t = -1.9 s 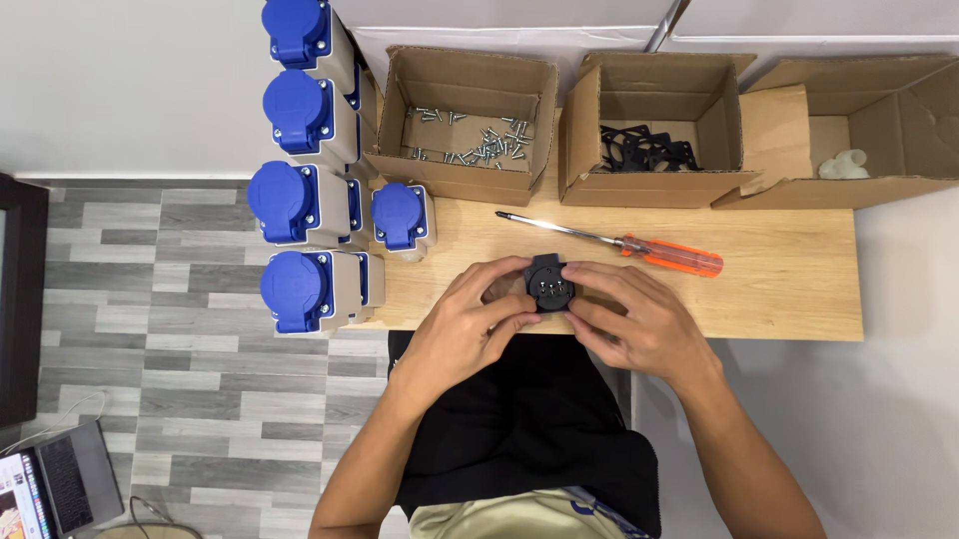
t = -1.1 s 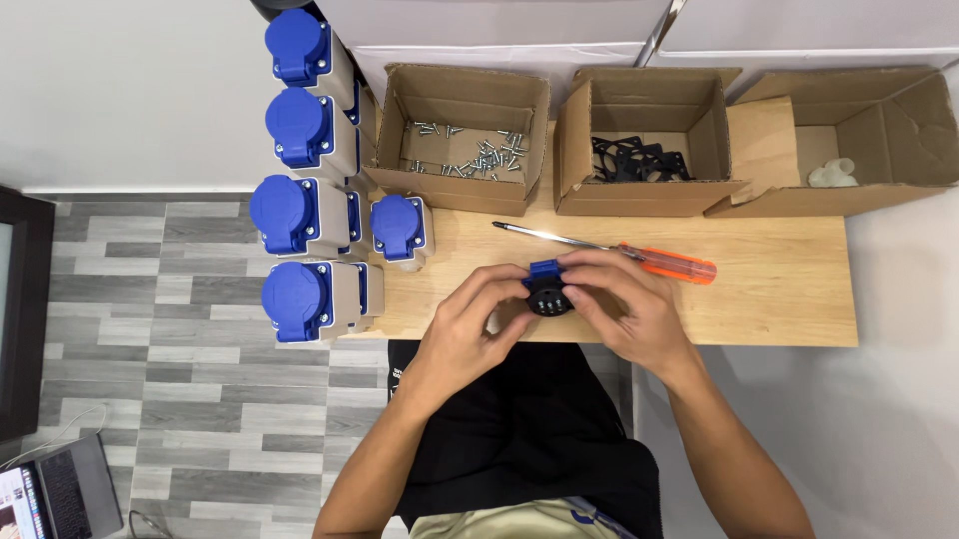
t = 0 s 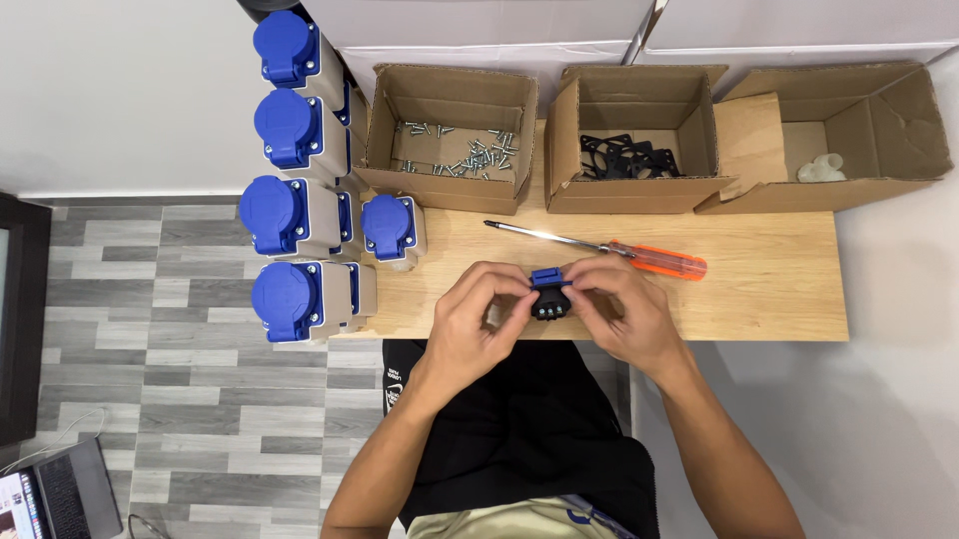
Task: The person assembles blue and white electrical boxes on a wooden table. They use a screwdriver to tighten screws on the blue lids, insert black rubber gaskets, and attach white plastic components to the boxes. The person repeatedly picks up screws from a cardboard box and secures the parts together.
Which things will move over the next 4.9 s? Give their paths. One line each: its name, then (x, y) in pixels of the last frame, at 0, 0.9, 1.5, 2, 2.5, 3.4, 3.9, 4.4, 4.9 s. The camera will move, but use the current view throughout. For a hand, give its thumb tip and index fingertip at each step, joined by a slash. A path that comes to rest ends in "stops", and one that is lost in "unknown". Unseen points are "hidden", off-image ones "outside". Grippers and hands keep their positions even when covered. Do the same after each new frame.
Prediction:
left hand: (533, 294)/(529, 293) (525, 283)/(531, 261) (528, 283)/(534, 270) (520, 279)/(526, 267) (519, 290)/(523, 283) (544, 307)/(537, 290) (538, 297)/(536, 292) (546, 306)/(534, 295) (559, 320)/(532, 285)
right hand: (565, 286)/(569, 283) (560, 307)/(563, 263) (549, 320)/(555, 271) (561, 312)/(557, 264) (572, 292)/(570, 287) (567, 295)/(567, 288) (556, 309)/(561, 290) (565, 299)/(567, 290) (569, 309)/(567, 288)

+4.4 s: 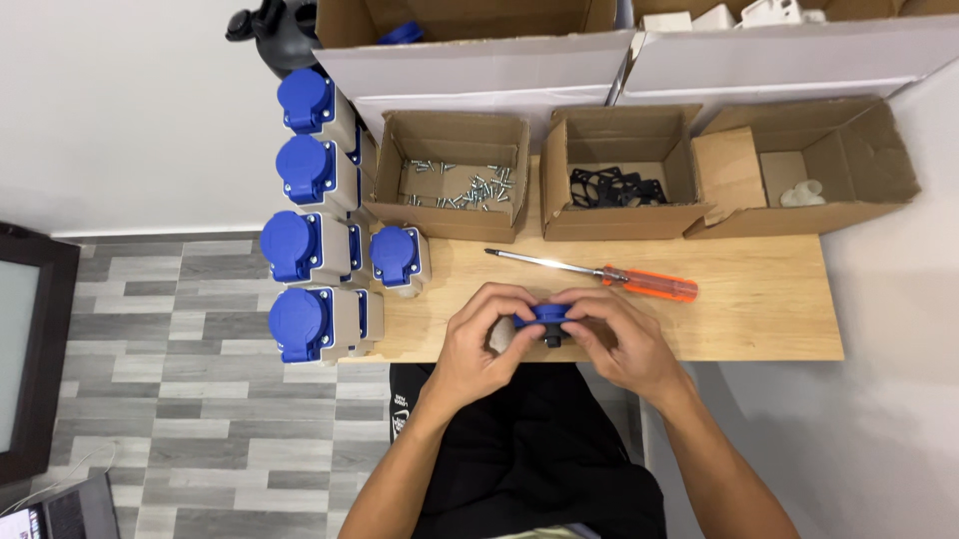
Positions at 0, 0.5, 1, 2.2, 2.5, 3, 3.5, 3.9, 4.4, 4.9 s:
blue socket lid with black insert: (548, 320) (543, 318) (535, 313) (515, 315) (517, 312) (516, 312) (516, 313) (519, 322) (520, 327) (511, 319)
white plastic socket housing: hidden hidden hidden hidden hidden hidden hidden hidden outside (682, 131)
left hand: (544, 329)/(532, 318) (557, 342)/(530, 309) (544, 333)/(550, 302) (528, 332)/(522, 325) (530, 330)/(522, 323) (530, 329)/(520, 324) (531, 329)/(521, 325) (539, 339)/(523, 334) (541, 343)/(524, 338) (540, 328)/(517, 298)
right hand: (562, 322)/(564, 314) (566, 331)/(563, 312) (565, 332)/(557, 304) outside outside (670, 60)/(653, 29) (687, 54)/(649, 27) (687, 43)/(650, 35) outside (692, 184)/(706, 74)

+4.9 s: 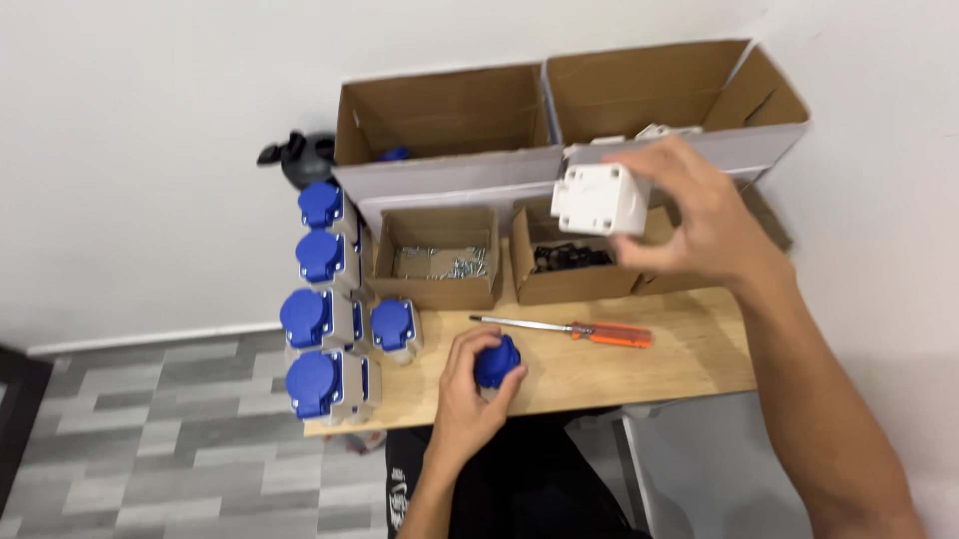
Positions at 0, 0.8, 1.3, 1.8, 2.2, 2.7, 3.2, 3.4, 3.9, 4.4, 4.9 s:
blue socket lid with black insert: (496, 361) (469, 353) (460, 356) (474, 362) (483, 361) (488, 363) (523, 382) (537, 381) (543, 389) (517, 350) (526, 352)
white plastic socket housing: (599, 201) (530, 359) (524, 365) (526, 362) (531, 361) (529, 362) (517, 345) (517, 345) (532, 352) (545, 357) (542, 357)
left hand: (522, 366)/(500, 342) (472, 356)/(474, 334) (423, 353)/(458, 322) (493, 383)/(461, 321) (499, 389)/(475, 325) (498, 385)/(482, 328) (508, 389)/(517, 362) (522, 401)/(519, 366) (560, 421)/(546, 374) (535, 369)/(527, 337) (546, 366)/(540, 331)
right hand: (617, 238)/(608, 165) (524, 393)/(526, 324) (526, 394)/(522, 337) (523, 391)/(518, 335) (523, 392)/(519, 337) (529, 376)/(536, 335) (537, 401)/(548, 364) (563, 390)/(562, 347) (568, 375)/(551, 343) (555, 370)/(561, 329) (542, 388)/(551, 325)

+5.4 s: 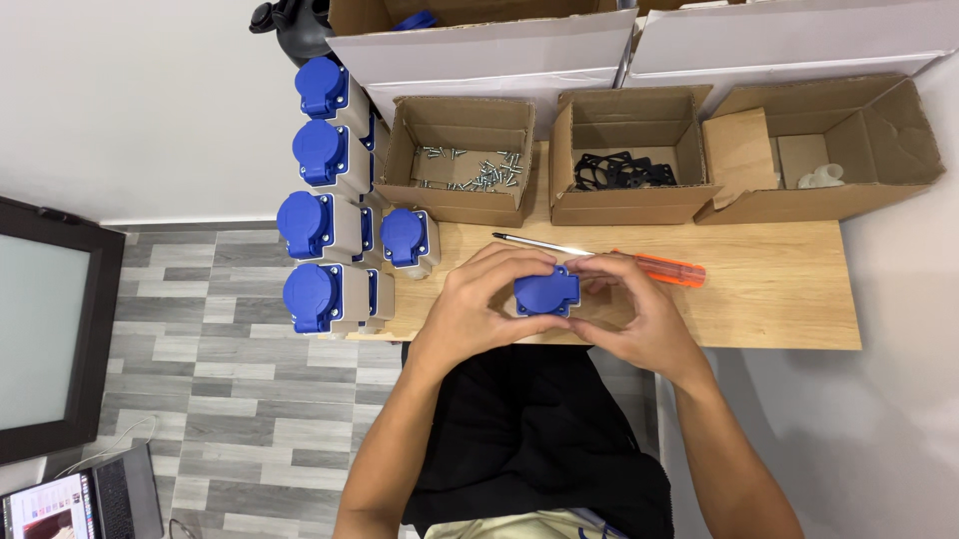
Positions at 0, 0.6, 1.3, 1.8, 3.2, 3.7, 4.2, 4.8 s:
blue socket lid with black insert: (545, 292) (546, 295) (547, 293) (539, 295) (522, 294) (497, 281) (495, 279) (487, 273)
white plastic socket housing: (544, 307) (546, 308) (545, 308) (534, 316) (519, 323) (516, 309) (512, 307) (489, 306)
small white plastic cable gland: hidden hidden hidden hidden hidden hidden (831, 150) (560, 296)
left hand: (568, 319)/(556, 271) (570, 322)/(558, 276) (554, 310)/(555, 282) (523, 315)/(543, 285) (547, 333)/(526, 286) (517, 317)/(492, 267) (510, 313)/(491, 264) (494, 301)/(485, 260)
right hand: (562, 325)/(577, 260) (565, 324)/(579, 259) (557, 327)/(556, 282) (561, 311)/(551, 277) (808, 176)/(796, 141) (802, 166)/(813, 181) (833, 157)/(821, 135) (556, 313)/(566, 278)

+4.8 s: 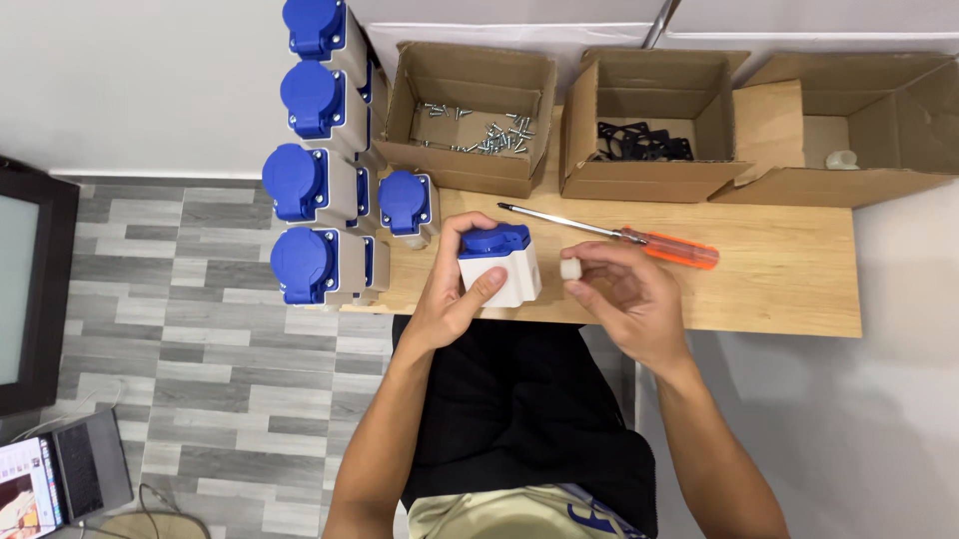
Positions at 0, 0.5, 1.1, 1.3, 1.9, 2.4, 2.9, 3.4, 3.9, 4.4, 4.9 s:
blue socket lid with black insert: (494, 241) (499, 243) (506, 249) (507, 252) (505, 260) (508, 260) (508, 257) (505, 256) (500, 254) (496, 260) (521, 254)
white plastic socket housing: (502, 277) (503, 279) (508, 285) (507, 288) (507, 294) (510, 292) (511, 291) (506, 291) (503, 291) (502, 294) (522, 281)
small white plastic cable gland: (571, 269) (547, 278) (549, 281) (549, 282) (549, 282) (551, 281) (551, 283) (547, 284) (542, 287) (540, 281) hidden
left hand: (503, 271)/(493, 227) (512, 277)/(497, 232) (517, 289)/(500, 237) (520, 294)/(501, 241) (527, 302)/(505, 246) (527, 299)/(505, 245) (526, 301)/(502, 244) (521, 299)/(500, 244) (514, 296)/(497, 243) (525, 298)/(494, 248) (555, 278)/(508, 230)
right hand: (566, 287)/(579, 251) (543, 287)/(547, 266) (545, 293)/(550, 276) (543, 298)/(550, 281) (543, 292)/(552, 283) (543, 293)/(552, 285) (550, 289)/(553, 290) (548, 289)/(548, 287) (552, 287)/(545, 295) (543, 286)/(545, 277) (536, 305)/(554, 234)

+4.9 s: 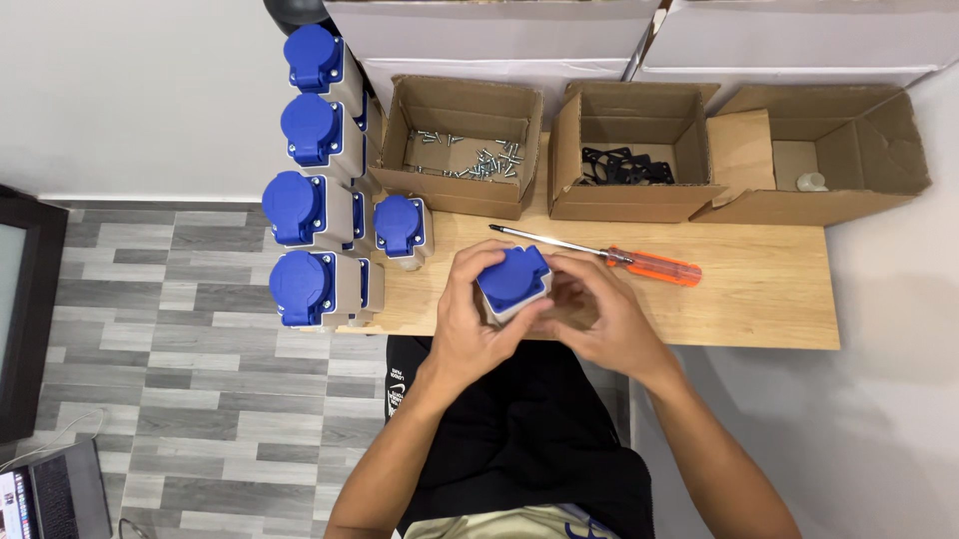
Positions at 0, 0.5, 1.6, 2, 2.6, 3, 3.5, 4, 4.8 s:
blue socket lid with black insert: (514, 279) (551, 297) (545, 289) (545, 291) (544, 293) (545, 294) (541, 300) stops
white plastic socket housing: (515, 304) (548, 304) (544, 302) (544, 305) (544, 306) (543, 307) stops
left hand: (547, 301)/(501, 256) (573, 336)/(541, 274) (483, 138)/(478, 131) (481, 131)/(486, 131) (478, 133)/(486, 134) (488, 145)/(487, 127) (501, 266)/(519, 257) (500, 287)/(507, 280) (506, 292)/(513, 284)
right hand: (530, 327)/(545, 259) (538, 332)/(564, 246) (532, 325)/(557, 248) (535, 327)/(559, 251) (534, 329)/(556, 250) (536, 331)/(556, 251) (530, 337)/(547, 253) (528, 337)/(535, 256) (529, 337)/(538, 257)

